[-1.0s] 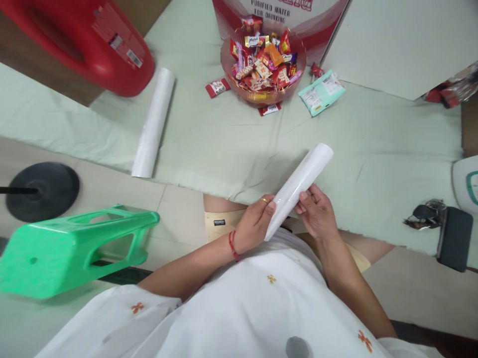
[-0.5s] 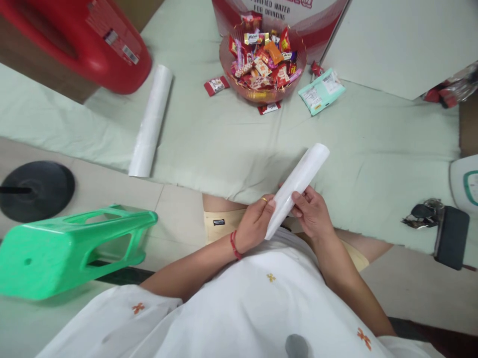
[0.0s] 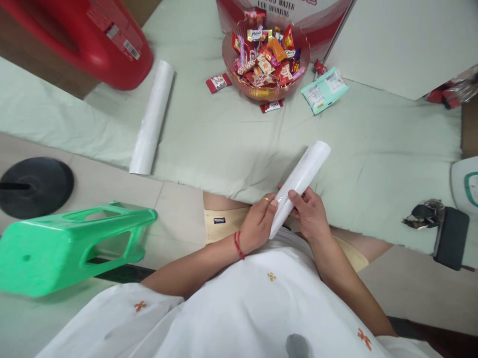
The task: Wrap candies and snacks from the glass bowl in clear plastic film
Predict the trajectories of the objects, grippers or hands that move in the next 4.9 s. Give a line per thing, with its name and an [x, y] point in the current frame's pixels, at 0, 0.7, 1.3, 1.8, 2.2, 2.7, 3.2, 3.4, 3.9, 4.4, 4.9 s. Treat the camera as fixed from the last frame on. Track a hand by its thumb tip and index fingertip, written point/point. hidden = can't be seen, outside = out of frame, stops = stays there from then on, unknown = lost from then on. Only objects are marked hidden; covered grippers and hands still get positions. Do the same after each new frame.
white plastic film roll: [299, 187] [297, 188] [296, 188] [299, 188] [298, 188] [296, 187] [296, 186] [296, 186] [297, 185] [296, 186] [287, 173]
right hand: [292, 190]/[288, 190] [297, 197]/[291, 191] [297, 193]/[293, 195] [290, 194]/[287, 191] [293, 200]/[288, 188] [292, 190]/[289, 192] [289, 194]/[288, 193] [291, 197]/[289, 195] [283, 200]/[286, 194] [287, 205]/[287, 193] [283, 217]/[282, 192]

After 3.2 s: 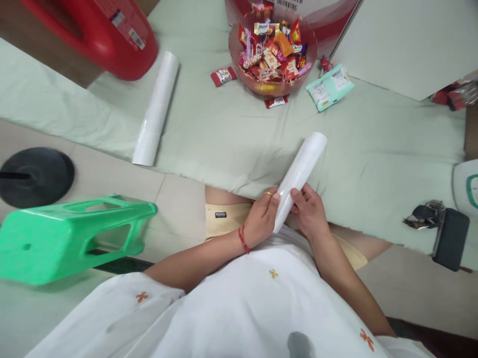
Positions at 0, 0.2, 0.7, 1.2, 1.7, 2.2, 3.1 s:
white plastic film roll: [300, 181] [300, 181] [301, 180] [300, 181] [292, 167] [282, 173] [273, 183]
left hand: [281, 192]/[287, 196] [280, 191]/[287, 197] [281, 192]/[287, 197] [280, 190]/[286, 196] [276, 187]/[286, 191] [282, 187]/[277, 172] [297, 178]/[292, 184]
right hand: [293, 188]/[291, 189] [294, 191]/[292, 191] [286, 195]/[289, 189] [291, 199]/[290, 188] [286, 211]/[285, 187] [301, 213]/[303, 189] [303, 199]/[302, 188]

